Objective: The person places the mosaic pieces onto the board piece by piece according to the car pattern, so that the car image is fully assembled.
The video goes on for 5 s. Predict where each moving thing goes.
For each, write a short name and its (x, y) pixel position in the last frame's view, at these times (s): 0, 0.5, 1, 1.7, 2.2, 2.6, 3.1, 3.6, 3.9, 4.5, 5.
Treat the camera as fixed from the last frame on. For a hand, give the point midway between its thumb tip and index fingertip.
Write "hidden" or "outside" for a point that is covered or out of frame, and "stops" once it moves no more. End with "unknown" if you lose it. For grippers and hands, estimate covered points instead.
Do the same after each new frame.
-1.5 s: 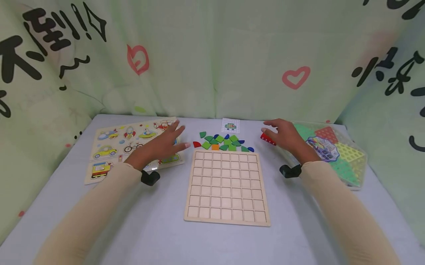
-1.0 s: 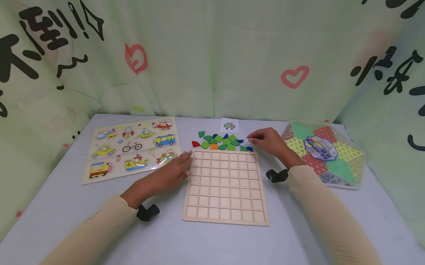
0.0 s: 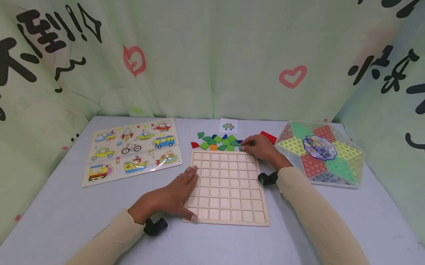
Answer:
dark green quarter-circle tile: (242, 149) (243, 147) (245, 141) (236, 148) (224, 160) (216, 170) (215, 177) stops
right hand: (247, 146) (247, 146) (249, 142) (239, 146) (230, 156) (222, 167) (220, 173) (219, 174) (220, 170) (236, 149) (237, 143)

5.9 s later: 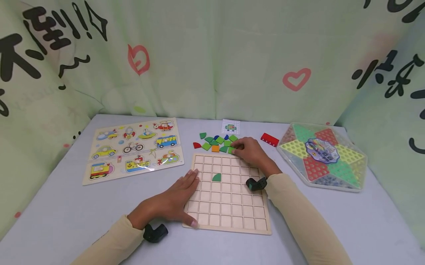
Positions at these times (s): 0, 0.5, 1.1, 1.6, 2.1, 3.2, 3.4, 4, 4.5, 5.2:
light green square tile: (231, 150) (231, 150) (236, 151) (232, 157) (228, 171) (226, 177) stops
right hand: (237, 148) (237, 149) (240, 147) (237, 153) (232, 167) (229, 174) (229, 173) (232, 164) (242, 150) (247, 139)

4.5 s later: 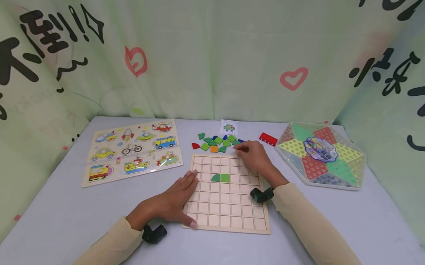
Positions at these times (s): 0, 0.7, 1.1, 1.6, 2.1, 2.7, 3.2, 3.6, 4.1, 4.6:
dark green quarter-circle tile: (236, 143) (236, 143) (236, 143) (234, 143) (234, 143) (240, 138) (239, 140) (236, 147) (233, 162) (233, 171)
right hand: (241, 150) (246, 139) (242, 138) (239, 142) (239, 142) (242, 139) (242, 139) (239, 147) (236, 161) (237, 168)

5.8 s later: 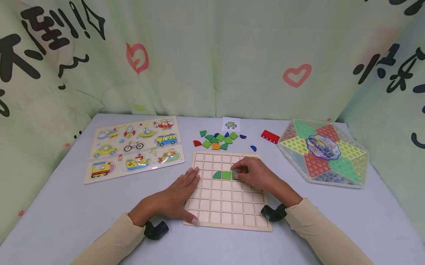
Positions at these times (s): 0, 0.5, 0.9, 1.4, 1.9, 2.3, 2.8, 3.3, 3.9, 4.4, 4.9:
dark green quarter-circle tile: (224, 146) (224, 146) (224, 146) (224, 146) (224, 146) (224, 146) (223, 147) (224, 147) (227, 147) (223, 149) (215, 166)
right hand: (239, 173) (239, 173) (238, 164) (236, 152) (234, 145) (230, 144) (229, 146) (229, 147) (233, 147) (230, 148) (221, 164)

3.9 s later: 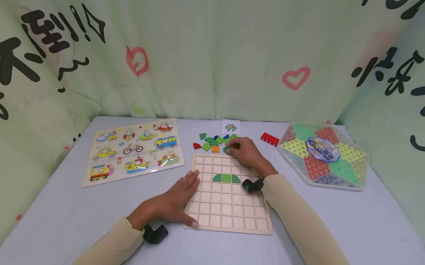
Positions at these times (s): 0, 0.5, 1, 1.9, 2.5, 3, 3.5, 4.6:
dark green quarter-circle tile: (226, 149) (223, 151) (215, 168) (207, 186) stops
right hand: (232, 149) (230, 150) (221, 166) (212, 183) (212, 183) (217, 169) (230, 151) (234, 138)

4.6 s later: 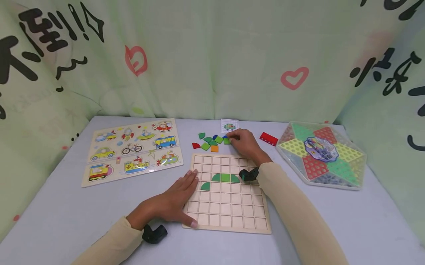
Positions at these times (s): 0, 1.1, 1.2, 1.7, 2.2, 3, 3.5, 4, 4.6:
light green square tile: (226, 141) (227, 143) (227, 143) (228, 145) (223, 151) (219, 168) (217, 177) (215, 184) (216, 187)
right hand: (233, 138) (232, 142) (232, 142) (233, 142) (228, 148) (223, 163) (221, 173) (219, 180) (220, 184)

